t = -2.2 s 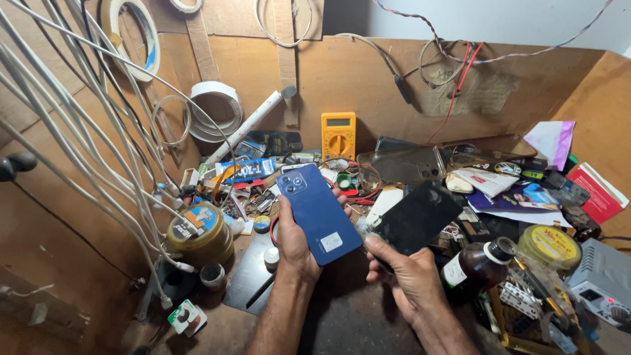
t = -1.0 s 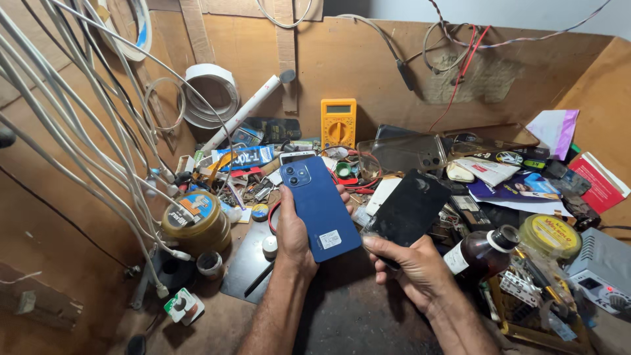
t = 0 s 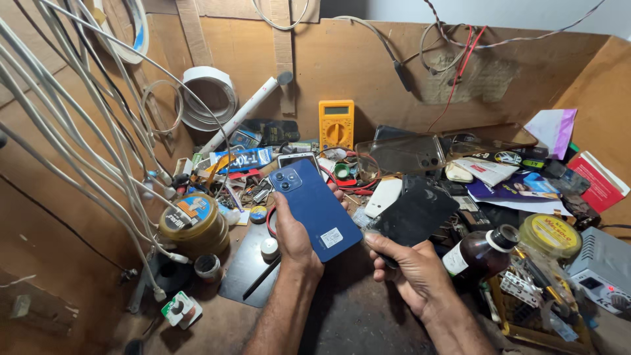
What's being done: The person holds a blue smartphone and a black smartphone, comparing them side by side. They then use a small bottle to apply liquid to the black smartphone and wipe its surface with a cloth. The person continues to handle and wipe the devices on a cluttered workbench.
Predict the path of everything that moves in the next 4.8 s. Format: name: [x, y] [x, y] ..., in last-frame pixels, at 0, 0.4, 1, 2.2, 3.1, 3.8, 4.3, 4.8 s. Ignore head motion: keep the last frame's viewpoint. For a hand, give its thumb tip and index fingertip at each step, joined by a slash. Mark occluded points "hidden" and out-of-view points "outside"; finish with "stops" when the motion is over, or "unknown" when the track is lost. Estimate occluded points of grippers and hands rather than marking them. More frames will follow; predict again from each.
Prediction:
black smartphone screen panel: [412, 217] [413, 217] [412, 218] [399, 225] [400, 219] [396, 214] [413, 205] [415, 221]
right hand: [373, 238]/[370, 245] [373, 239]/[370, 244] [371, 237]/[369, 246] [339, 289]/[341, 249] [382, 258]/[387, 243] [389, 227]/[383, 234] [370, 237]/[370, 239] [375, 235]/[371, 241]

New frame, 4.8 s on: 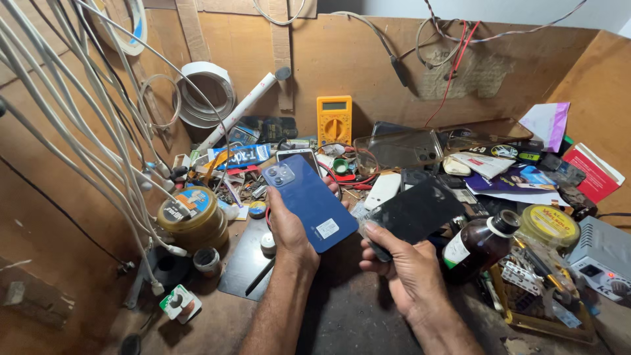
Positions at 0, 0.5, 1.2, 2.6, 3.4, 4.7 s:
right hand: [373, 227]/[369, 233] [372, 230]/[369, 234] [370, 238]/[365, 242] [367, 231]/[365, 239] [364, 236]/[364, 242] [363, 237]/[364, 240]

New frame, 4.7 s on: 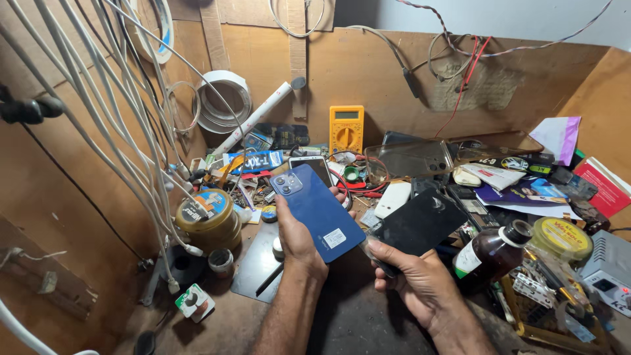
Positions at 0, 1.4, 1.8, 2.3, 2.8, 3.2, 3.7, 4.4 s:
blue smartphone: [317, 212] [313, 209] [313, 209] [319, 184] stops
black smartphone screen panel: [418, 225] [407, 230] [408, 229] [409, 210] [405, 206] [402, 201] [402, 205] [403, 208]
left hand: [275, 197]/[327, 184] [268, 199]/[323, 182] [270, 200]/[323, 182] [275, 172]/[328, 158] [283, 176]/[326, 157] stops
right hand: [375, 245]/[376, 248] [361, 249]/[361, 255] [360, 250]/[361, 254] [368, 221]/[364, 227] [362, 216]/[362, 222] [363, 217]/[364, 224] stops

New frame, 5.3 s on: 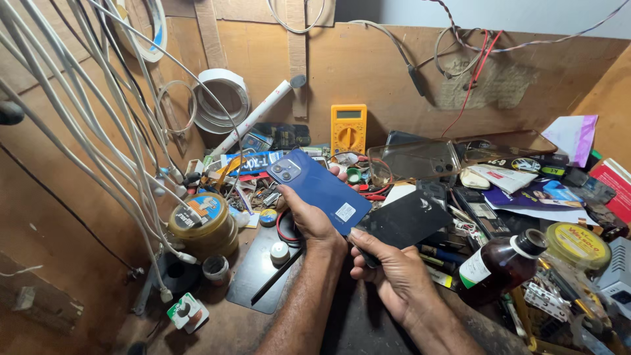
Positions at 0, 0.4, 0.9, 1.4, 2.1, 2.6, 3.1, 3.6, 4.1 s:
blue smartphone: [318, 191] [320, 191] [312, 195] [311, 197] [304, 195] [305, 195] [303, 194] [327, 183] [335, 200]
black smartphone screen panel: [403, 221] [406, 221] [404, 224] [406, 225] [402, 226] [403, 226] [403, 230] [424, 218] [432, 196]
left hand: [277, 188]/[321, 166] [274, 182]/[322, 165] [267, 180]/[312, 167] [268, 181]/[312, 165] [267, 173]/[302, 163] [271, 175]/[302, 165] [265, 179]/[299, 165] [289, 157]/[316, 154] [274, 165]/[311, 171]
right hand: [359, 234]/[355, 242] [363, 233]/[360, 240] [359, 239]/[357, 245] [357, 238]/[356, 244] [358, 244]/[353, 248] [359, 240]/[352, 246] [358, 241]/[349, 248] [383, 223]/[375, 233] [396, 217]/[394, 221]

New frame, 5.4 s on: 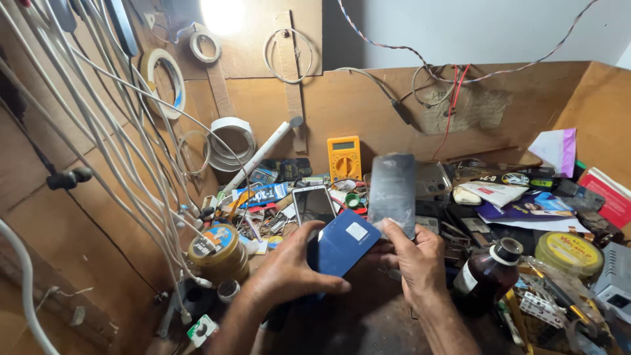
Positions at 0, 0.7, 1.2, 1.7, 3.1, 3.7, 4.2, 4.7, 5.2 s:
black smartphone screen panel: [392, 195] [390, 200] [412, 206] [412, 203] [402, 222] [392, 223] stops
brown bottle with white label: [486, 275] [486, 275] [486, 275] [486, 275] [486, 275] [485, 272] [455, 242] [411, 225] [405, 223]
left hand: [345, 290]/[321, 222] [347, 285]/[319, 217] [346, 281]/[318, 218] [346, 282]/[320, 221] [343, 286]/[321, 224] [346, 284]/[323, 221] [344, 282]/[314, 248] stops
right hand: [387, 223]/[378, 224] [384, 234]/[382, 237] [379, 242]/[381, 244] [379, 242]/[381, 245] [393, 248]/[406, 254] [454, 270]/[494, 259] [442, 268]/[454, 226] [428, 226]/[399, 207] [407, 223]/[391, 210]

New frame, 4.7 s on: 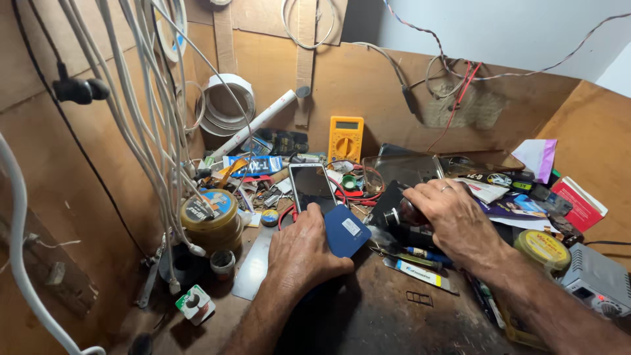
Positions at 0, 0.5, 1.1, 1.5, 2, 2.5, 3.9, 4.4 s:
brown bottle with white label: [414, 211] [408, 208] [407, 205] [478, 199] [488, 205] [478, 203] [454, 207] [454, 207]
right hand: [435, 214]/[408, 192] [415, 209]/[400, 194] [422, 202]/[400, 188] [455, 209]/[486, 195] [459, 217]/[494, 210] [448, 220]/[468, 216] [416, 221]/[404, 238] [412, 215]/[408, 223]

